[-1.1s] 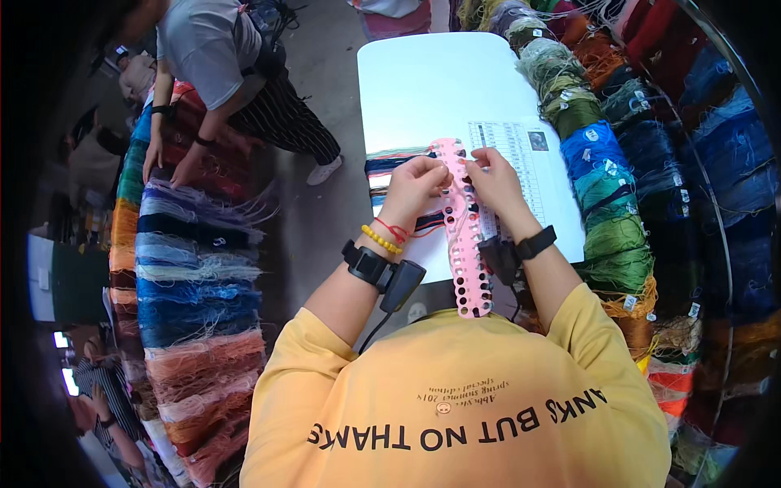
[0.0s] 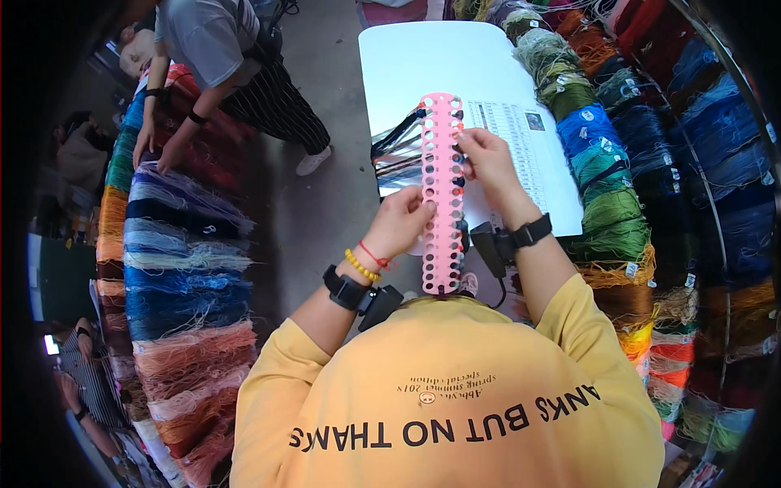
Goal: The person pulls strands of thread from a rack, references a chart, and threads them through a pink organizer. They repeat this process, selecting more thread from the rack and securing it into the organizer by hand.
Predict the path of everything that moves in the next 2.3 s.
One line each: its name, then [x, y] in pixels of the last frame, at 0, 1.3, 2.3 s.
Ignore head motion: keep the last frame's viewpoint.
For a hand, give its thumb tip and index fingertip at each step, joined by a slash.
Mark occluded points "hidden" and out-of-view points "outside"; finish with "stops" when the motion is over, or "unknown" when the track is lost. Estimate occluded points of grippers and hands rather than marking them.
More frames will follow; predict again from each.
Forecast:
pink thread organizer with threads: [442, 193] [456, 203] [460, 201]
left hand: [432, 207]/[431, 200] [449, 205]/[437, 185] [380, 234]/[378, 227]
right hand: [462, 138]/[457, 144] [514, 238]/[515, 210] [510, 227]/[518, 209]

